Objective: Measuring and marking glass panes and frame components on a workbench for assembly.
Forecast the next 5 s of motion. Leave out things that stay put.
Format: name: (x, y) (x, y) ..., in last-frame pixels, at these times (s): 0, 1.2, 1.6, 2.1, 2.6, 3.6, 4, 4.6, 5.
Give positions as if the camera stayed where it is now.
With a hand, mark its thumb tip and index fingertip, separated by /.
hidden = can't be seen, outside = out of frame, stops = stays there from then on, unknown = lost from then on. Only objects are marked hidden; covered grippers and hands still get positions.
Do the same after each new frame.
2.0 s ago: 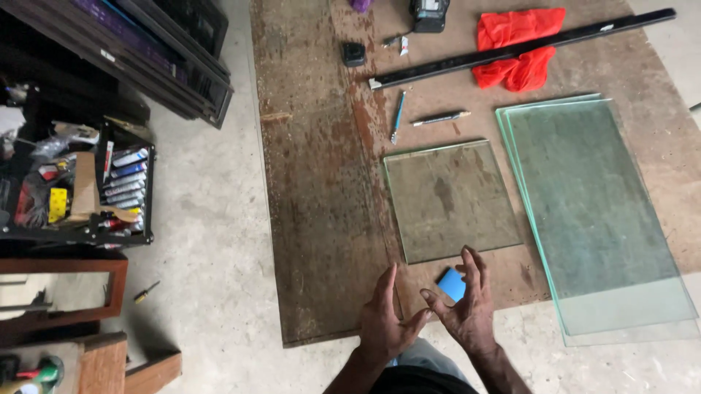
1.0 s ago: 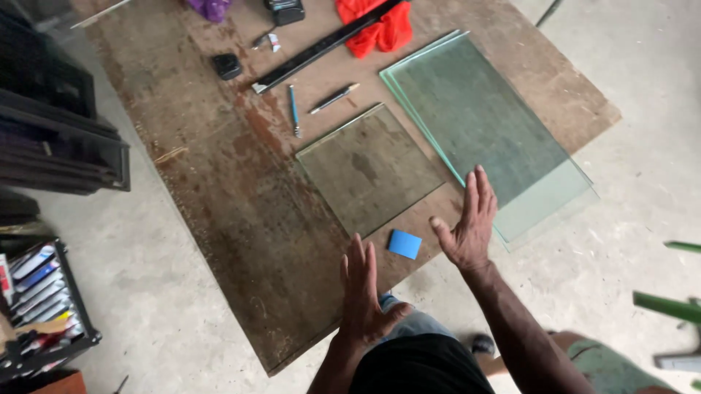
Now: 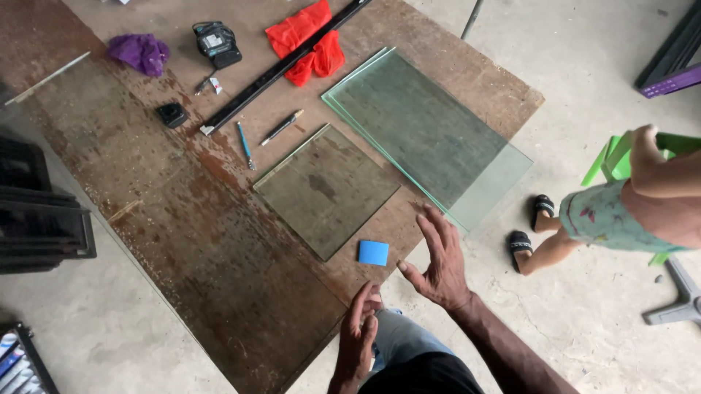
left hand: (370, 313)/(373, 280) (386, 262)/(417, 253) (368, 221)/(416, 203) (393, 281)/(377, 267) (384, 282)/(365, 265) (399, 279)/(378, 264) (395, 281)/(377, 266) (380, 288)/(360, 274) (354, 309)/(322, 295)
right hand: (398, 261)/(419, 212) (450, 280)/(441, 226) (447, 239)/(432, 166) (416, 223)/(431, 193) (412, 243)/(421, 219) (418, 250)/(425, 228) (412, 253)/(419, 230) (384, 276)/(383, 252) (369, 286)/(367, 259)

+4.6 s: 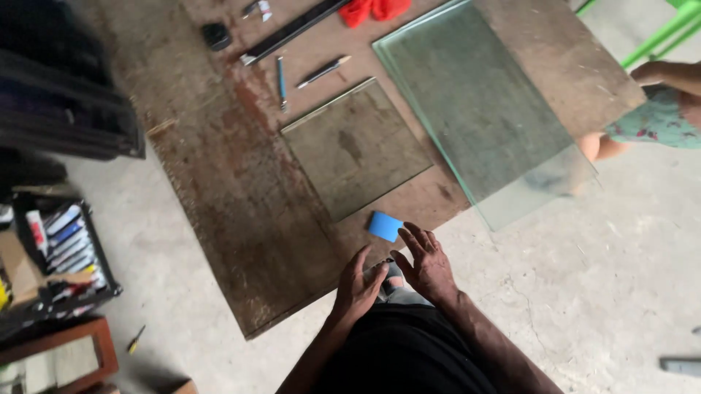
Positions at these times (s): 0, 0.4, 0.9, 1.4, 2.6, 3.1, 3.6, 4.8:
long clear glass pane: (208, 137) (208, 137) (208, 137) (208, 137) (209, 147) (205, 142) (221, 120) (221, 120)
left hand: (385, 265)/(370, 244) (355, 275)/(328, 254) (345, 286)/(313, 262) (335, 285)/(309, 263) (253, 293)/(229, 300) (251, 295)/(225, 300) (265, 287)/(230, 292) (392, 226)/(371, 218)
right hand: (392, 254)/(398, 231) (375, 259)/(380, 233) (377, 255)/(381, 226) (383, 245)/(387, 217) (328, 282)/(333, 248) (339, 279)/(338, 252) (396, 272)/(388, 260) (468, 229)/(461, 221)

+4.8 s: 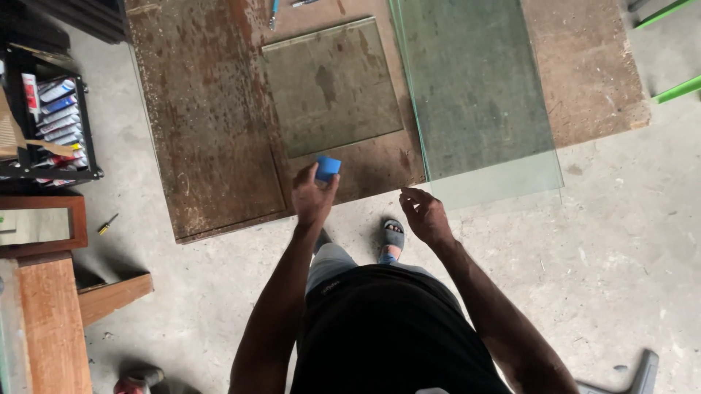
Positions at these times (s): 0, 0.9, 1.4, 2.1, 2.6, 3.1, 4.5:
blue sanding sponge: (328, 169) (224, 165) stops
left hand: (336, 178)/(316, 163) (293, 143)/(264, 119) (331, 140)/(302, 112) (331, 140)/(302, 112) (330, 139)/(302, 113) (331, 141)/(287, 119) (310, 101)/(277, 84)
right hand: (403, 200)/(400, 191) (394, 156)/(395, 148) (441, 157)/(448, 143) (433, 160)/(448, 142) (432, 161)/(448, 143) (430, 164)/(444, 141) (375, 137)/(390, 125)

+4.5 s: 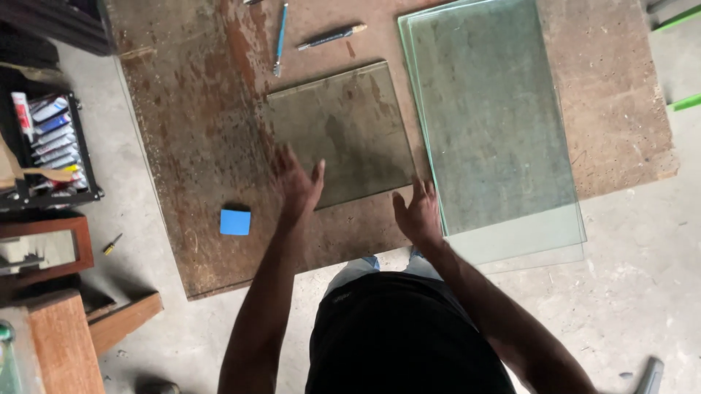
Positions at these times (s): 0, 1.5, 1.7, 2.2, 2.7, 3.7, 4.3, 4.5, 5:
left hand: (324, 163)/(288, 145) (304, 154)/(280, 152) (301, 152)/(281, 149) (317, 111)/(290, 90) (337, 99)/(325, 84) (353, 188)/(324, 163) (372, 207)/(336, 171) stops
right hand: (392, 196)/(407, 180) (396, 157)/(412, 139) (399, 157)/(411, 139) (382, 188)/(392, 160) (364, 197)/(380, 180) (456, 202)/(473, 181) stops

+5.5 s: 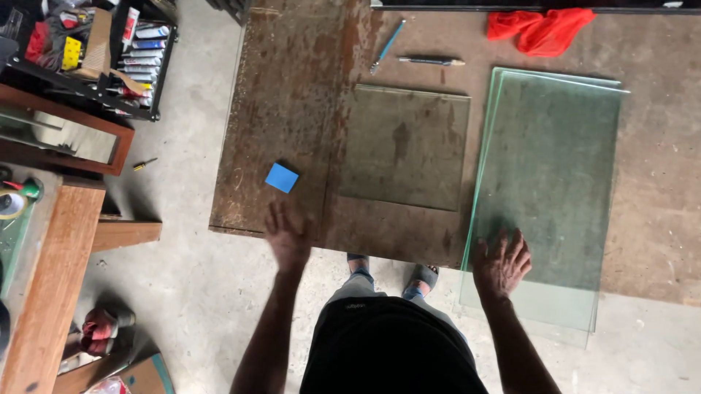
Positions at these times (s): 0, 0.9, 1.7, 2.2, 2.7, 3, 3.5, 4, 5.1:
blue sanding sponge: (282, 177) (293, 177) (375, 153) stops
long clear glass pane: (294, 71) (294, 71) (294, 71) (299, 66) (290, 62) (290, 59) (274, 51) (260, 62) (276, 31)
left hand: (313, 219)/(284, 201) (303, 190)/(283, 171) (276, 186)/(237, 176) (227, 209)/(219, 207) (221, 212)/(212, 211) (221, 208)/(215, 204) (218, 200)/(207, 213) (209, 195)/(195, 210) (212, 128)/(195, 142)
right hand: (481, 244)/(504, 232) (481, 243)/(503, 233) (427, 246)/(431, 237) (323, 248)/(328, 245) (290, 234)/(311, 222) (298, 230)/(321, 219) (304, 236)/(313, 224) (294, 228)/(292, 232) (305, 166)/(301, 169)

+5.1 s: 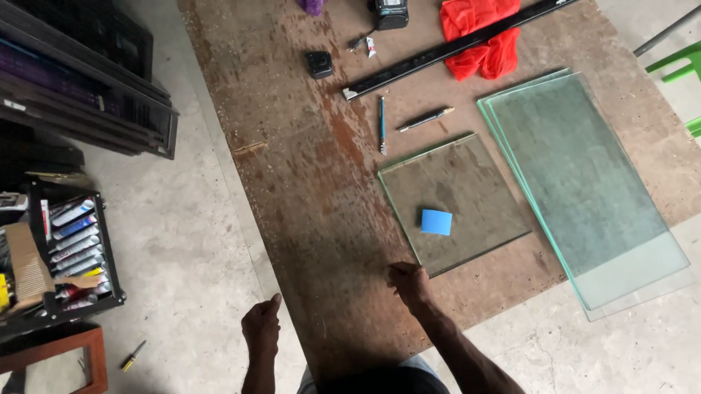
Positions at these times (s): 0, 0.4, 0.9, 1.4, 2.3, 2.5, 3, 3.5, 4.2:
blue sanding sponge: (436, 222) (436, 222) (436, 222) (436, 222) (436, 222) (436, 222) (436, 222) (446, 225) (511, 270)
long clear glass pane: (287, 164) (278, 122) (265, 98) (250, 84) stops
left hand: (279, 292)/(271, 317) (262, 251)/(260, 262) (253, 202)/(250, 212) (241, 195)/(239, 204) (236, 152)/(231, 163) (236, 154)/(229, 165) (343, 228)/(328, 209) (446, 282)/(429, 246) (446, 280)/(424, 246)
right hand: (390, 272)/(388, 276) (370, 227)/(371, 225) (348, 175)/(350, 174) (341, 168)/(342, 169) (330, 143)/(337, 127) (328, 196)/(328, 190) (408, 273)/(408, 273) (447, 239)/(459, 220) (500, 271)/(529, 253)

